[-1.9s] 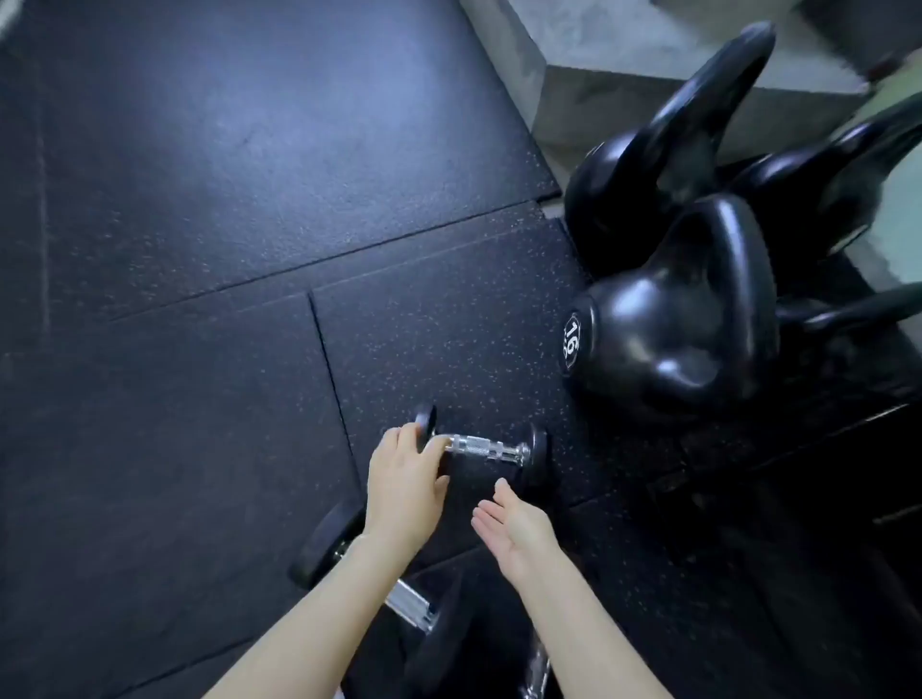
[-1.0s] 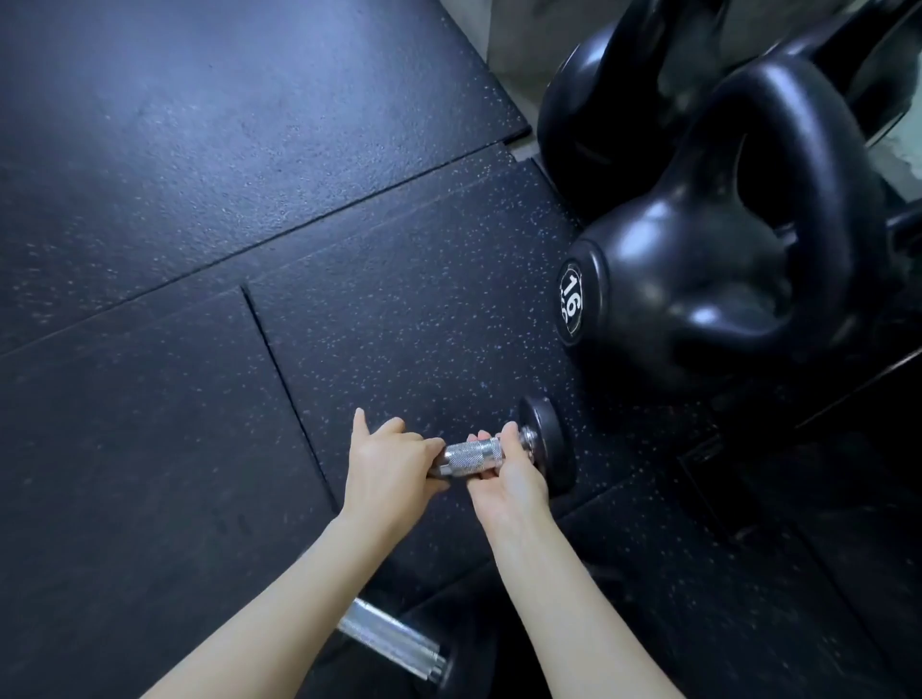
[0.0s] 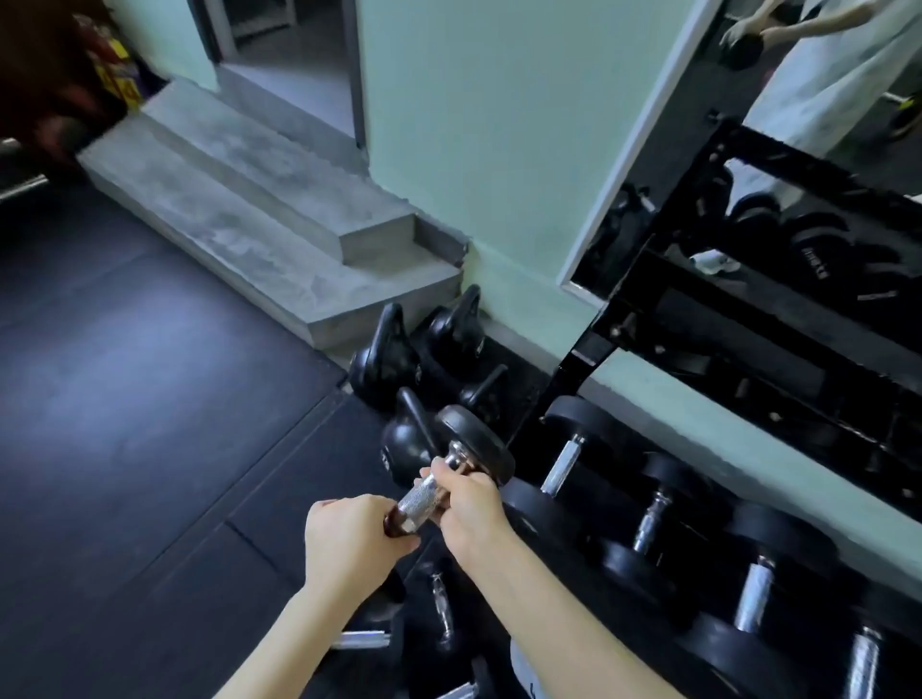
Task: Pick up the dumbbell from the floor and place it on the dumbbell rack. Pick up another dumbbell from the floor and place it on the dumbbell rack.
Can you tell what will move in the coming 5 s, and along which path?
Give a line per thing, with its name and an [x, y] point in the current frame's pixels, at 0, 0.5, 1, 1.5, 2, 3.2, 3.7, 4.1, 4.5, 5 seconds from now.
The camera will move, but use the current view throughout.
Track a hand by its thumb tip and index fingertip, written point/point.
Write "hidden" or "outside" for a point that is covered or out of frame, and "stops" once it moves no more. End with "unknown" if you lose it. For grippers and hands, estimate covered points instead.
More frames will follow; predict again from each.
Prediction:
small black dumbbell with contoured chrome handle: [419, 502] [693, 356] [727, 274] [703, 292] [705, 291] hidden hidden hidden hidden hidden
left hand: [415, 527]/[392, 532] [691, 384]/[658, 387] [719, 302]/[696, 302] [702, 314]/[684, 313] [708, 307]/[676, 305] outside [432, 646]/[431, 641] [449, 605]/[438, 605] [451, 601]/[441, 611] [471, 607]/[457, 607]
right hand: [429, 464]/[426, 469] [686, 332]/[670, 342] [712, 263]/[712, 272] [692, 278]/[684, 293] [696, 277]/[687, 293] [501, 649]/[505, 670] [459, 613]/[461, 621] [437, 586]/[445, 586] [428, 584]/[429, 590] [445, 567]/[444, 579]

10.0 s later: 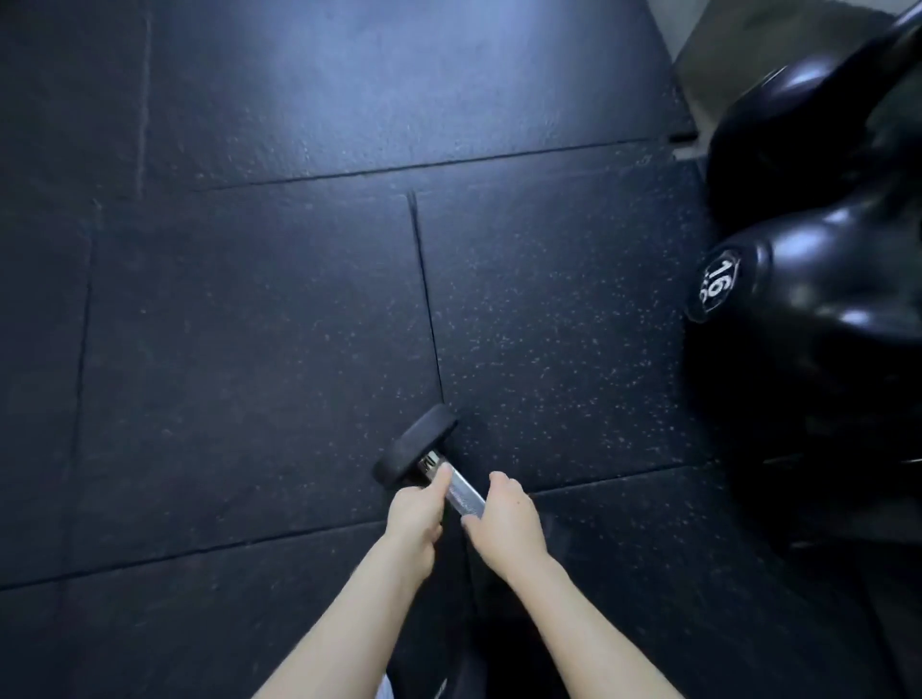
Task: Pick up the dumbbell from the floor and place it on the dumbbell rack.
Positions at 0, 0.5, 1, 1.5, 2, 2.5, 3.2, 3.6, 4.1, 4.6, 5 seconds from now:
black dumbbell with straight chrome handle: [462, 493] [460, 506] outside hidden hidden hidden hidden hidden hidden hidden hidden
left hand: [450, 465]/[449, 495] [450, 457]/[454, 468] outside unknown
right hand: [465, 513]/[483, 489] [466, 534]/[473, 526] outside unknown

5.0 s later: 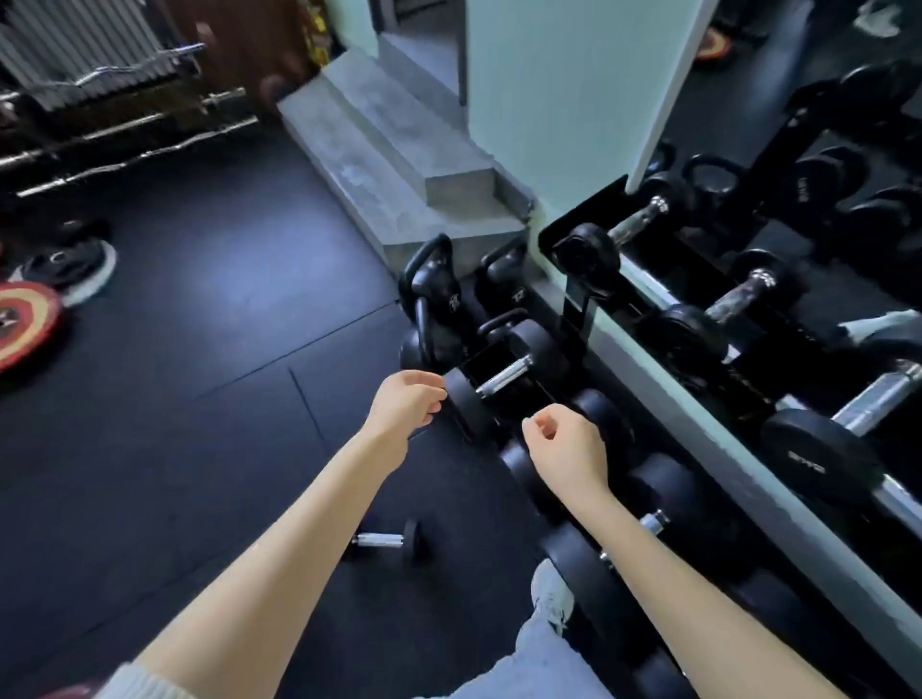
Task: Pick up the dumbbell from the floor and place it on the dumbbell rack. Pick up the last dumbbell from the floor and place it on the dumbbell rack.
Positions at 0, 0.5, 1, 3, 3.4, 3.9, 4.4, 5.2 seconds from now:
black dumbbell with straight chrome handle: [377, 540] [377, 540] [377, 540] [450, 524] [738, 554] outside outside outside
left hand: [442, 396]/[448, 385] [262, 578]/[268, 566] [347, 551]/[342, 552] [434, 487]/[438, 491] [737, 500]/[737, 492] outside outside outside
right hand: [532, 418]/[529, 434] [365, 529]/[367, 539] [374, 529]/[381, 525] [440, 562]/[443, 545] [707, 575]/[707, 564] outside outside outside

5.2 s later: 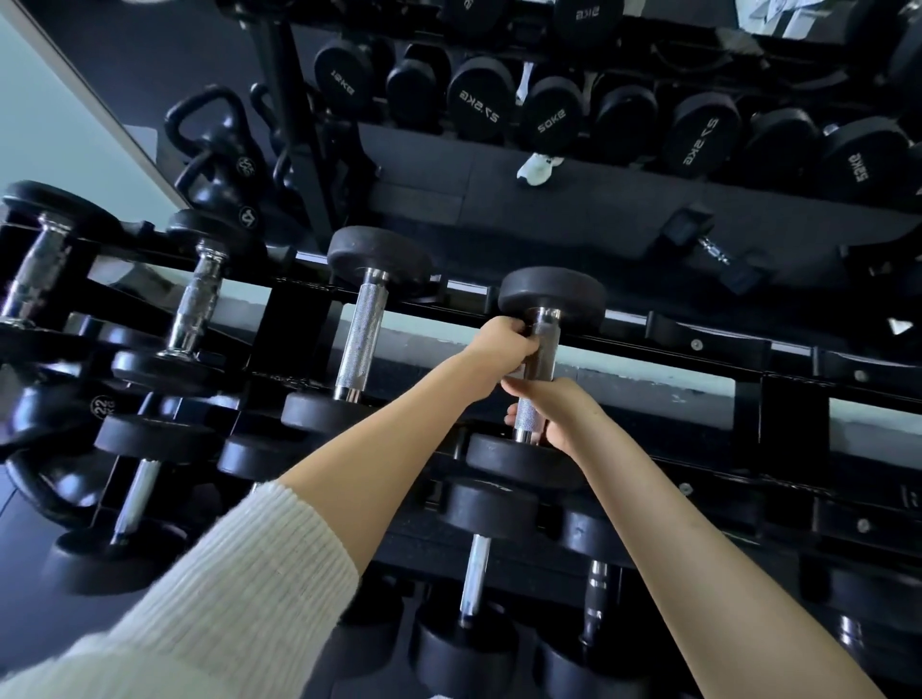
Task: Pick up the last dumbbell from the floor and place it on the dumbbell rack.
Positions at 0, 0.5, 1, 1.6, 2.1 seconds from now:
left hand: [538, 342]/[534, 342] [328, 383]/[293, 374] [367, 419]/[317, 399] [362, 416]/[310, 389] [360, 417]/[307, 384]
right hand: [497, 381]/[505, 390] [370, 313]/[369, 335] [349, 308]/[355, 323] [349, 315]/[359, 326] [340, 307]/[351, 329]

